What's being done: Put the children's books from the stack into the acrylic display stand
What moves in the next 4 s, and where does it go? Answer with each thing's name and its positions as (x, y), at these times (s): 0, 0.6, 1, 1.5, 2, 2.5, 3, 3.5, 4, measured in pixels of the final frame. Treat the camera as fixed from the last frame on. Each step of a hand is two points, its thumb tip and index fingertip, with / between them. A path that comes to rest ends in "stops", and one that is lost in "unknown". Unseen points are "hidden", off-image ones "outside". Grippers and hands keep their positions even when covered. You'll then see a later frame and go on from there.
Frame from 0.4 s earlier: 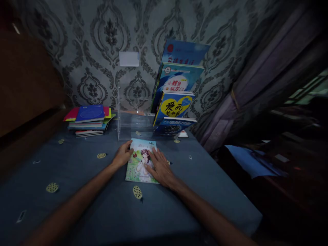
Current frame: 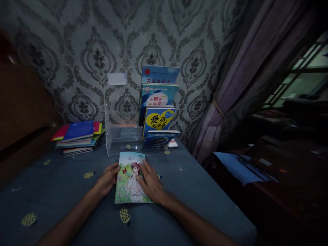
light green book with girl on cover: (132, 177) (155, 182) (162, 137) (162, 128) (157, 134) stops
left hand: (124, 167)/(124, 165) (149, 164)/(145, 161) (156, 135)/(152, 130) (157, 127)/(156, 123) (147, 134)/(149, 131) (146, 134)/(146, 135) (146, 134)/(147, 136) (146, 134)/(147, 134) (146, 133)/(145, 133)
right hand: (136, 176)/(138, 164) (167, 166)/(165, 174) (176, 135)/(173, 135) (174, 125)/(172, 124) (169, 132)/(167, 130) (171, 132)/(171, 127) (172, 132)/(168, 130) stops

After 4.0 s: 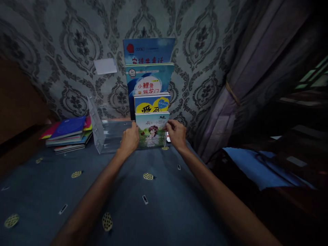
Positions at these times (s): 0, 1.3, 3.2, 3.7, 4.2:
right hand: (166, 124)/(162, 123) (168, 125)/(164, 124) (164, 149)/(162, 150) (163, 150)/(161, 150) (161, 150)/(162, 150)

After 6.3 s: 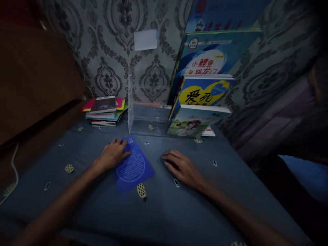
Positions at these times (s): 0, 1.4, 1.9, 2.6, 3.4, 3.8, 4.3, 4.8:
thin blue book with circle of text: (132, 165) (140, 180) (139, 179) (139, 179) (141, 179) (144, 180) (151, 182) (149, 183)
left hand: (128, 152)/(126, 145) (137, 161)/(137, 149) (134, 160)/(137, 150) (108, 208)/(124, 200) (137, 176)/(143, 168) (144, 160)/(149, 155) (140, 206)/(151, 202) (160, 177)/(167, 171)
right hand: (166, 162)/(160, 160) (140, 168)/(138, 155) (154, 164)/(152, 153) (153, 164)/(151, 153) (154, 164)/(151, 153) (156, 163)/(152, 152) (159, 157)/(153, 149) (162, 154)/(155, 145)

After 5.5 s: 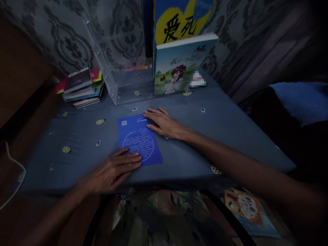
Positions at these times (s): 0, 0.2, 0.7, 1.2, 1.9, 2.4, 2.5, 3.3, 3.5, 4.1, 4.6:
thin blue book with circle of text: (139, 141) (137, 138) (135, 139) (137, 140) (136, 141) (137, 141) (136, 141) (134, 141) (136, 143) (135, 145) (137, 132)
left hand: (130, 172)/(145, 164) (129, 171)/(144, 163) (129, 171)/(142, 163) (129, 160)/(140, 149) (120, 163)/(125, 147) (121, 179)/(129, 164) (121, 180)/(129, 164) (156, 176)/(161, 147) (134, 139)/(134, 123) (125, 125)/(118, 123) (123, 103)/(117, 102)
right hand: (146, 126)/(141, 117) (139, 162)/(132, 143) (155, 166)/(146, 143) (138, 127)/(136, 115) (139, 127)/(136, 116) (116, 138)/(114, 126) (124, 131)/(123, 119) (146, 141)/(139, 129) (144, 149)/(139, 128) (144, 158)/(143, 127) (146, 127)/(145, 121)

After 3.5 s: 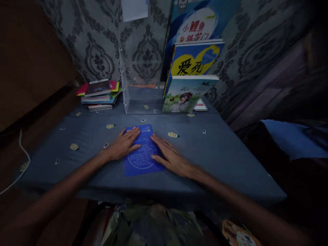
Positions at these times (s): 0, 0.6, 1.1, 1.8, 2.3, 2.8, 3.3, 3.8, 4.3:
thin blue book with circle of text: (142, 150) (142, 152) (148, 140) (178, 115) (193, 88) (187, 93) (187, 93) stops
left hand: (141, 146)/(142, 132) (134, 133)/(127, 130) (139, 113)/(133, 112) (164, 114)/(161, 119) (173, 90)/(175, 89) (169, 94)/(168, 94) (170, 93)/(167, 93) stops
right hand: (151, 157)/(148, 137) (150, 166)/(151, 136) (155, 138)/(154, 132) (199, 113)/(191, 111) (211, 87)/(202, 88) (200, 96)/(198, 99) (201, 94)/(198, 89) (199, 95)/(196, 90) (199, 97)/(199, 86)

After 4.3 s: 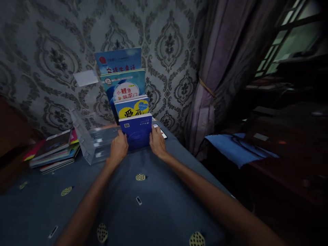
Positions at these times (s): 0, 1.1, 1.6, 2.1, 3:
right hand: (151, 133)/(149, 124) (140, 162)/(136, 158) (135, 171)/(128, 172) stops

